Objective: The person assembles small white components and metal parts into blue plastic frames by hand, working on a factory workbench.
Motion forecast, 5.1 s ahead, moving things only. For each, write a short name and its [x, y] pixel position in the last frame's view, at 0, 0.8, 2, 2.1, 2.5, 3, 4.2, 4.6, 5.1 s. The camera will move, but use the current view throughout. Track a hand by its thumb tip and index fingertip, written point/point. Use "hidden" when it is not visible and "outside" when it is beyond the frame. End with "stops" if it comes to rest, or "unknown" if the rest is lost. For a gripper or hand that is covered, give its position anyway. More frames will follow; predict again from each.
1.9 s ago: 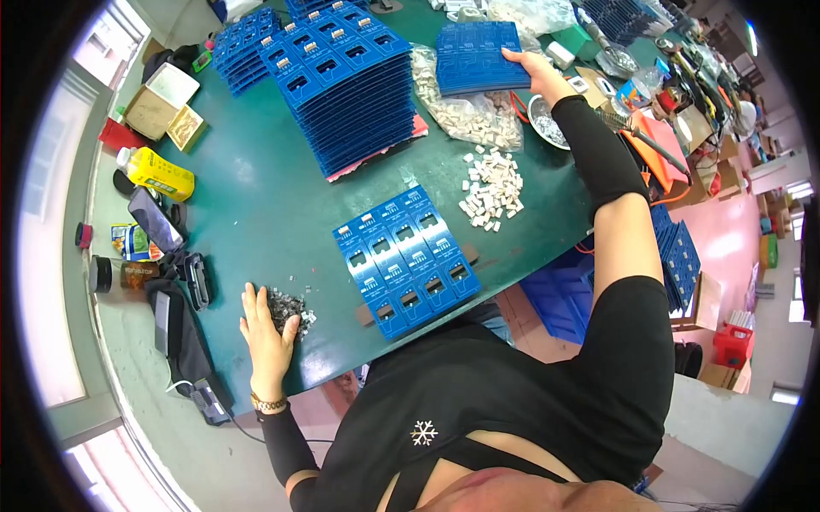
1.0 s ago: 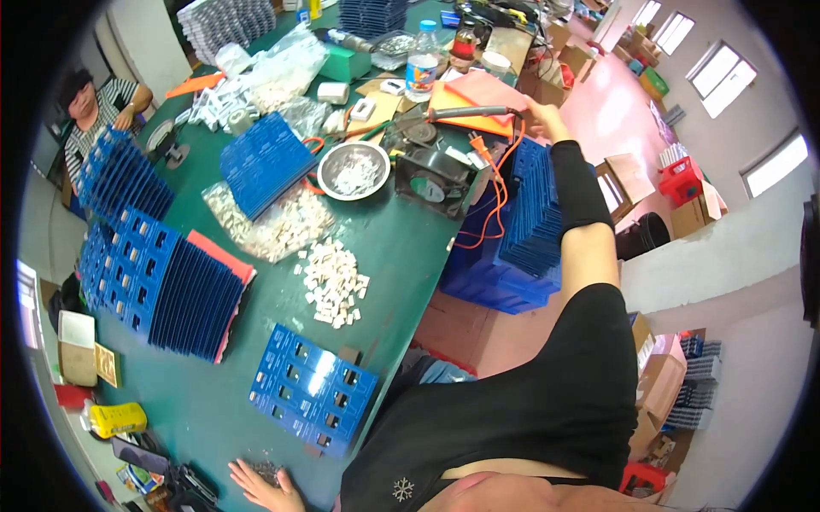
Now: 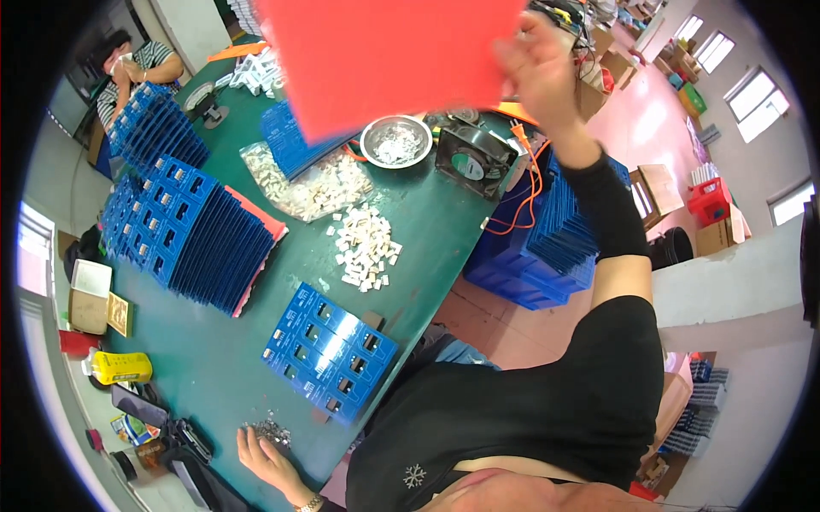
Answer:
pink foam pad: [391, 54] [334, 304] [377, 108] [390, 102] stops
orange-yellow plastic plate: [510, 97] [510, 97] [510, 97] [510, 97] [510, 97] [503, 96] [135, 339] [182, 343] [182, 352]
left hand: [262, 440]/[248, 431] [257, 440]/[250, 441] [262, 450]/[260, 447] [261, 447]/[260, 444] [257, 447]/[255, 444] [256, 455]/[253, 454] [261, 443]/[259, 441] [269, 439]/[262, 437] [275, 440]/[264, 436]
right hand: [500, 44]/[502, 22] [403, 291]/[396, 271] [360, 76]/[365, 81] [366, 75]/[373, 73] [547, 63]/[550, 69] [526, 105]/[541, 111] [239, 252]/[214, 249] [197, 345]/[195, 340] [210, 368]/[221, 370]

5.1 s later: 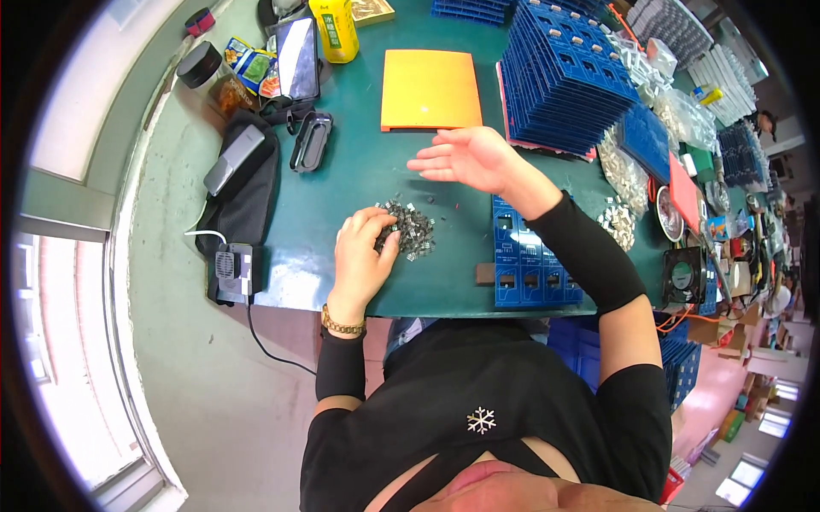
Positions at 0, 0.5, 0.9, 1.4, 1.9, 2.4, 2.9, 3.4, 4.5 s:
small white connector: hidden hidden hidden [618, 200] [597, 199] [574, 197] [548, 196] stops
left hand: [392, 234]/[391, 220] [394, 236]/[392, 221] [390, 224]/[390, 216] [423, 202]/[418, 198] [463, 195]/[465, 190] [523, 193]/[524, 185] [509, 187]/[510, 185] [515, 195]/[514, 192] [510, 191]/[506, 188]
right hand: [439, 129]/[424, 140] [428, 129]/[423, 107] [443, 130]/[437, 109] [618, 205]/[616, 201] [608, 201]/[609, 197] [548, 184]/[549, 180] [545, 193]/[543, 189] stops

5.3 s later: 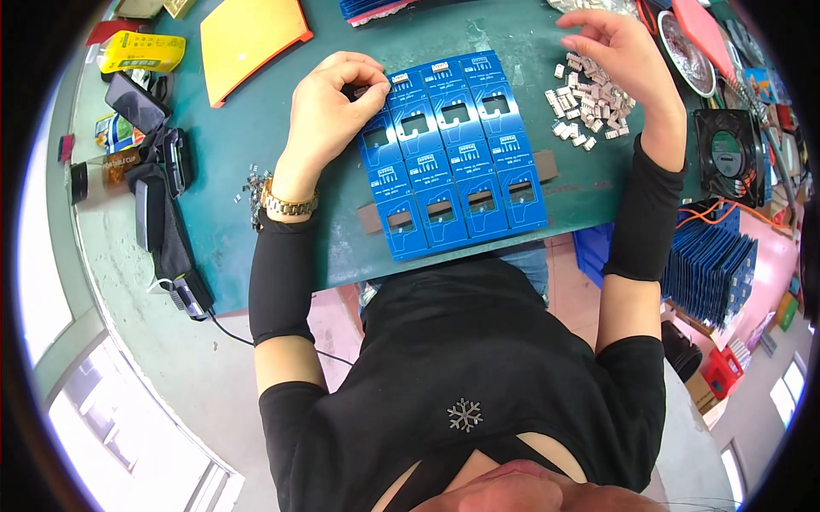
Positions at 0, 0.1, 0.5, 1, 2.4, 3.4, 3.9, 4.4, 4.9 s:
small white connector: hidden hidden hidden hidden [509, 51] [474, 57] stops
right hand: [569, 38]/[565, 21] [568, 50]/[564, 37] [569, 49]/[565, 40] [544, 47]/[533, 32] [517, 57]/[515, 42] [483, 54]/[475, 48] [483, 57]/[478, 52] [489, 58]/[477, 47] [520, 44]/[516, 32]

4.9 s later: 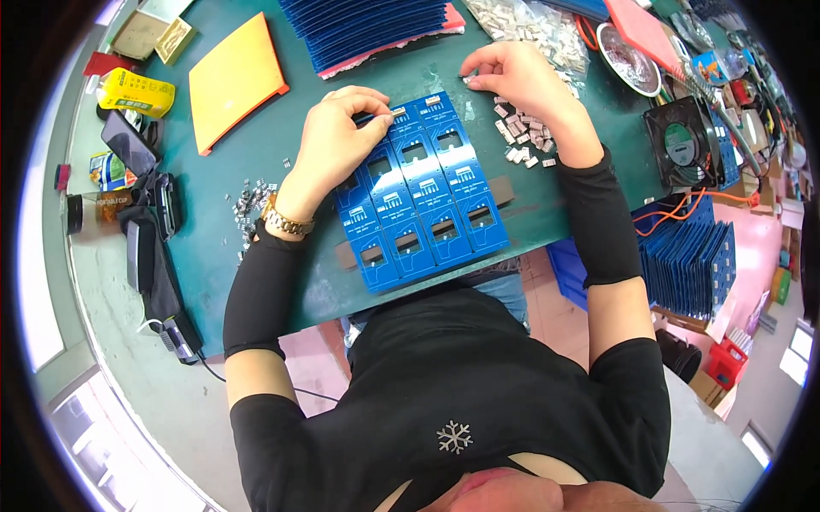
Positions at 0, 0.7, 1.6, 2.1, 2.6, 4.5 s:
small white connector: [468, 79] [461, 79] [456, 63] [460, 63] [463, 68] [443, 100]
left hand: [385, 118]/[381, 115] [378, 125]/[377, 121] [286, 168]/[280, 161] [350, 103]/[345, 102] [414, 105]/[411, 101] [243, 178]/[238, 171]
right hand: [473, 82]/[469, 71] [467, 85]/[456, 74] [461, 67]/[461, 60] [463, 62]/[454, 51] [467, 65]/[466, 60] [460, 98]/[449, 93]

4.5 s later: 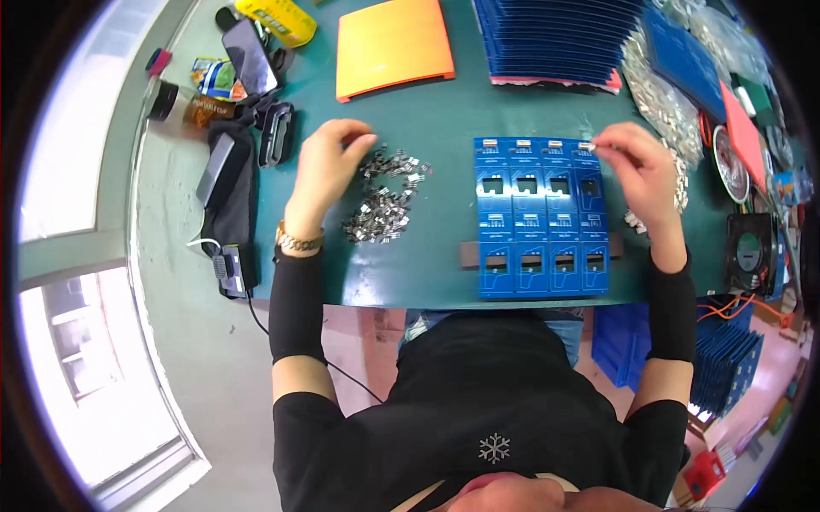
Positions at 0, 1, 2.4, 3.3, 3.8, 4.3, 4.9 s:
small white connector: [593, 147] [488, 214] [474, 205] [481, 208] stops
left hand: [369, 141]/[365, 133] [389, 141]/[382, 135] [456, 188]/[460, 193] [462, 204]/[461, 201] [454, 212]/[454, 208] [381, 143]/[377, 137] [373, 137]/[371, 136]
right hand: [603, 150]/[597, 143] [499, 211]/[494, 205] [494, 202]/[492, 200] [651, 155]/[651, 156] [642, 150]/[642, 146] [631, 148]/[633, 132] [551, 183]/[548, 174]

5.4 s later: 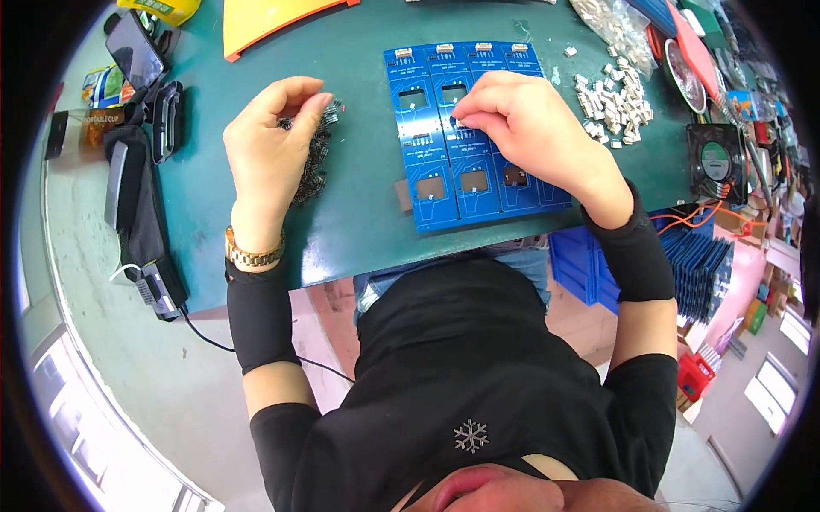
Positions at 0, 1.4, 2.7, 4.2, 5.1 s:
small white connector: [570, 51] [570, 51] hidden [548, 30] [530, 26]
left hand: [322, 97]/[315, 85] [350, 102]/[350, 102] [432, 135]/[431, 128] [247, 114]/[239, 111] [383, 76]/[379, 65]
right hand: [470, 114]/[462, 109] [457, 131]/[452, 125] [555, 45]/[548, 34] [545, 32]/[560, 30] [533, 34]/[528, 24]

